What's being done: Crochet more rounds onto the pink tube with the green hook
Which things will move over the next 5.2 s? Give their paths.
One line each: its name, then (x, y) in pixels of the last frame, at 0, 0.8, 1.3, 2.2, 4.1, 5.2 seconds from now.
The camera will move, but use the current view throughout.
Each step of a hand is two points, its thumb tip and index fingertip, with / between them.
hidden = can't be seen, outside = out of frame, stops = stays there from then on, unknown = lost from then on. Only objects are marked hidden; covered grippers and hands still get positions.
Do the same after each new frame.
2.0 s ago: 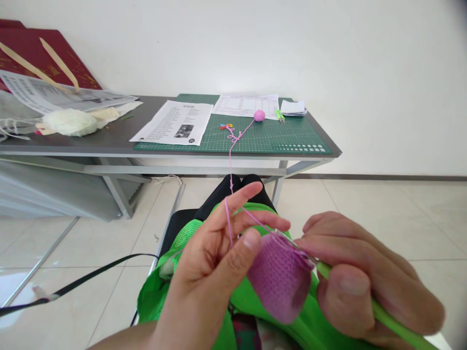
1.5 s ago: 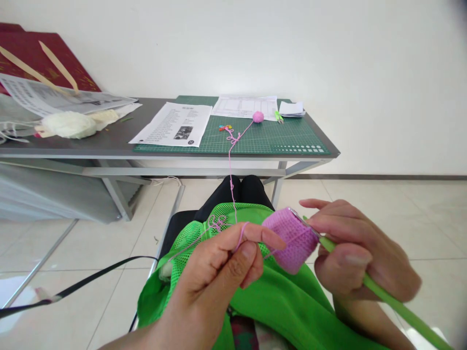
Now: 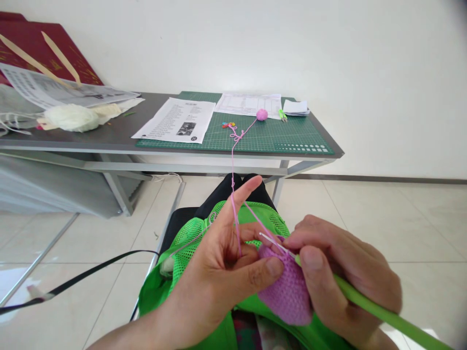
pink crocheted tube: (287, 286) (298, 306) (299, 308) (294, 302) (295, 305) (272, 255)
green crochet hook: (358, 297) (380, 311) (367, 313) (357, 306) (352, 303) (336, 309)
pink yarn strand: (235, 204) (237, 206) (234, 205) (234, 204) (226, 205) (215, 212)
left hand: (284, 257)/(257, 180) (287, 275)/(266, 188) (286, 285)/(260, 187) (289, 272)/(263, 182) (286, 265)/(258, 180) (284, 247)/(240, 175)
right hand: (297, 246)/(289, 259) (341, 270)/(310, 280) (327, 295)/(303, 286) (319, 267)/(308, 286) unknown

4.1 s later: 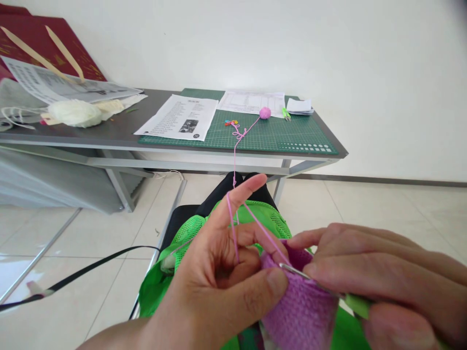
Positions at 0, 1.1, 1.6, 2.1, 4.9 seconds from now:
pink crocheted tube: (301, 306) (275, 254) (282, 280) (295, 294) (309, 317)
green crochet hook: (361, 306) (342, 311) (335, 300) (355, 307) hidden
pink yarn strand: (230, 202) (218, 210) (228, 201) (240, 202) (263, 218)
left hand: (291, 265)/(262, 178) (288, 247)/(244, 172) (284, 240)/(257, 180) (295, 265)/(268, 191) (320, 307)/(305, 217)

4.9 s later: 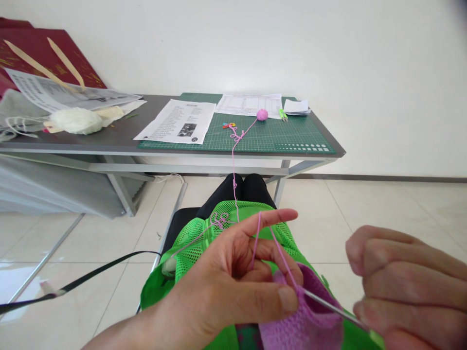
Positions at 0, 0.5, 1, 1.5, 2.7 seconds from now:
pink crocheted tube: (303, 316) (307, 320) (309, 313) (297, 279) (370, 241)
green crochet hook: hidden hidden (382, 291) (387, 293) (457, 218)
pink yarn strand: (258, 220) (263, 222) (259, 219) (238, 214) (244, 196)
left hand: (313, 306)/(300, 217) (312, 314)/(306, 225) (318, 298)/(300, 216) (307, 260)/(278, 205) (246, 207)/(248, 207)

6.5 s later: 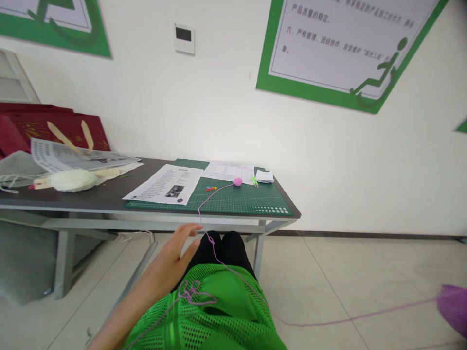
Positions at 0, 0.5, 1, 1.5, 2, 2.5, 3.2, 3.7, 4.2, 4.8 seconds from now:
pink crocheted tube: hidden (285, 280) (250, 301) (251, 290) (245, 293) (230, 291) (234, 280) (232, 292) (226, 289) (233, 332)
green crochet hook: hidden (306, 249) (271, 265) (276, 258) (270, 265) (267, 281) (275, 303) (276, 327) (265, 320) (284, 334)
pink yarn strand: (206, 231) (219, 249) (207, 227) (210, 248) (204, 246) (201, 238) (220, 244) (216, 249) (204, 249) (215, 257)
left hand: (200, 238)/(203, 229) (245, 272)/(252, 305) (186, 229)/(199, 220) (218, 248)/(228, 260) (219, 283)/(217, 259) (214, 243)/(223, 230) (240, 271)/(231, 232) (239, 282)/(232, 239) (228, 280)/(220, 239) (232, 309)/(236, 251)

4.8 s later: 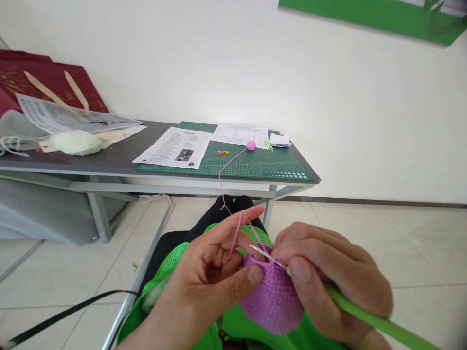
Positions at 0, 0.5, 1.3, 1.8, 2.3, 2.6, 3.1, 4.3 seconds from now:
pink crocheted tube: (271, 294) (277, 303) (280, 317) (254, 260) (262, 292) (264, 293) (278, 293) (266, 270)
green crochet hook: (343, 303) (343, 302) (314, 320) (301, 300) (306, 300) (312, 301) (330, 307) (318, 297)
pink yarn strand: (240, 217) (243, 219) (254, 230) (227, 221) (233, 221) (240, 222) (251, 226) (238, 218)
left hand: (266, 270)/(264, 211) (270, 274)/(266, 212) (283, 286)/(278, 228) (259, 255)/(245, 207) (263, 257)/(254, 212) (269, 261)/(261, 215) (279, 266)/(277, 228) (274, 250)/(260, 209)
right hand: (295, 254)/(278, 275) (283, 255)/(275, 279) (313, 320)/(297, 301) (270, 249)/(266, 275) (276, 292)/(267, 280) (294, 282)/(294, 303) (309, 287)/(309, 312) (286, 251)/(280, 276)

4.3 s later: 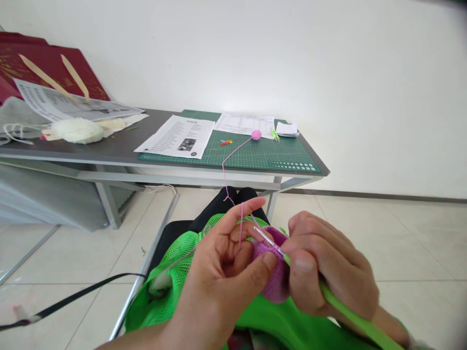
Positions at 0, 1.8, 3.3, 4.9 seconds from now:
pink crocheted tube: (271, 266) (295, 311) (295, 308) (284, 274)
green crochet hook: (332, 299) (369, 324) (368, 322) (344, 308)
pink yarn strand: (242, 210) (267, 227) (259, 215) (261, 219)
left hand: (281, 245)/(266, 201) (300, 288)/(299, 230) (298, 296)/(283, 205) (295, 279)/(292, 209)
right hand: (295, 247)/(287, 273) (367, 290)/(357, 318) (317, 277)/(318, 303) (333, 284)/(315, 295)

